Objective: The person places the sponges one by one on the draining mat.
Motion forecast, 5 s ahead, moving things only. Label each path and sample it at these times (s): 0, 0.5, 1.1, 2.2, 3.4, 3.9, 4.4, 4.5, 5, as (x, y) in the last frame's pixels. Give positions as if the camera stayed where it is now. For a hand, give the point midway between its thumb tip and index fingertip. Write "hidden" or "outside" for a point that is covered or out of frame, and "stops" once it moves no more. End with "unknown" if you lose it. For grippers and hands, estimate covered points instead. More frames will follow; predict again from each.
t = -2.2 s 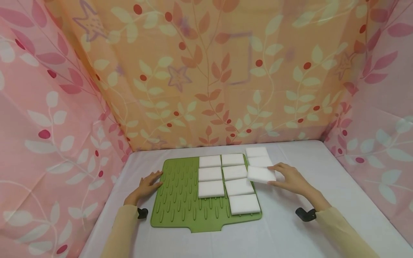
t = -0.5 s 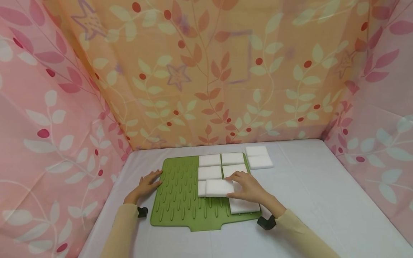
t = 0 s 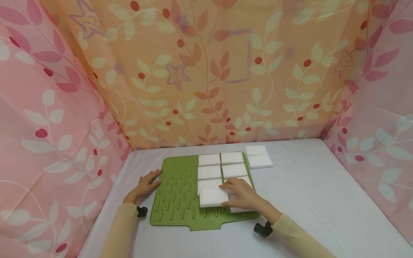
right hand: (219, 198) (216, 204) (216, 205) (256, 166) (262, 161) stops

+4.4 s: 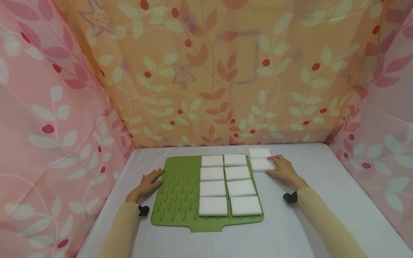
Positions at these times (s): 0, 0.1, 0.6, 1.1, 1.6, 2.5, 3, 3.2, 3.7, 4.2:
white rectangular sponge: (263, 164) (263, 165) (263, 164) (264, 165) (261, 160) (240, 158) (228, 160) (222, 160) (208, 167) (196, 170)
right hand: (267, 165) (267, 165) (267, 166) (269, 166) (266, 162) (243, 159) (231, 161) (226, 162) (212, 167) (199, 170)

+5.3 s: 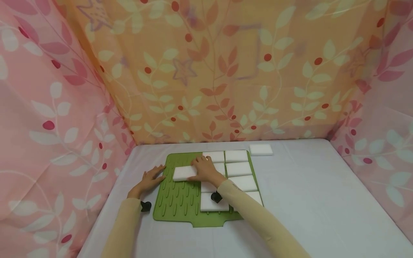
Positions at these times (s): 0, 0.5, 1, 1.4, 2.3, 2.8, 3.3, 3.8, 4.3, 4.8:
right hand: (188, 173) (189, 173) (199, 166) (213, 159) (239, 152) (253, 151) (262, 151) (264, 151) stops

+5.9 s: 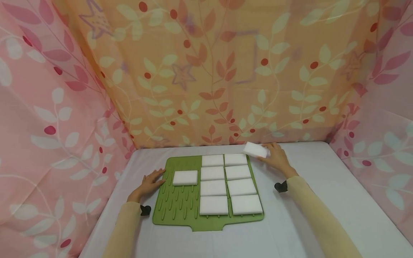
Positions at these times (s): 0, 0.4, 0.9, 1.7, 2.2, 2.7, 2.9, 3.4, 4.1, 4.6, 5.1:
white rectangular sponge: (256, 150) (250, 151) (241, 153) (227, 161) (217, 166) (207, 172) (203, 175) (193, 185) (183, 193) (184, 196) (184, 197)
right hand: (260, 152) (254, 153) (246, 156) (231, 163) (221, 167) (210, 174) (206, 177) (196, 185) (186, 194) (186, 197) unknown

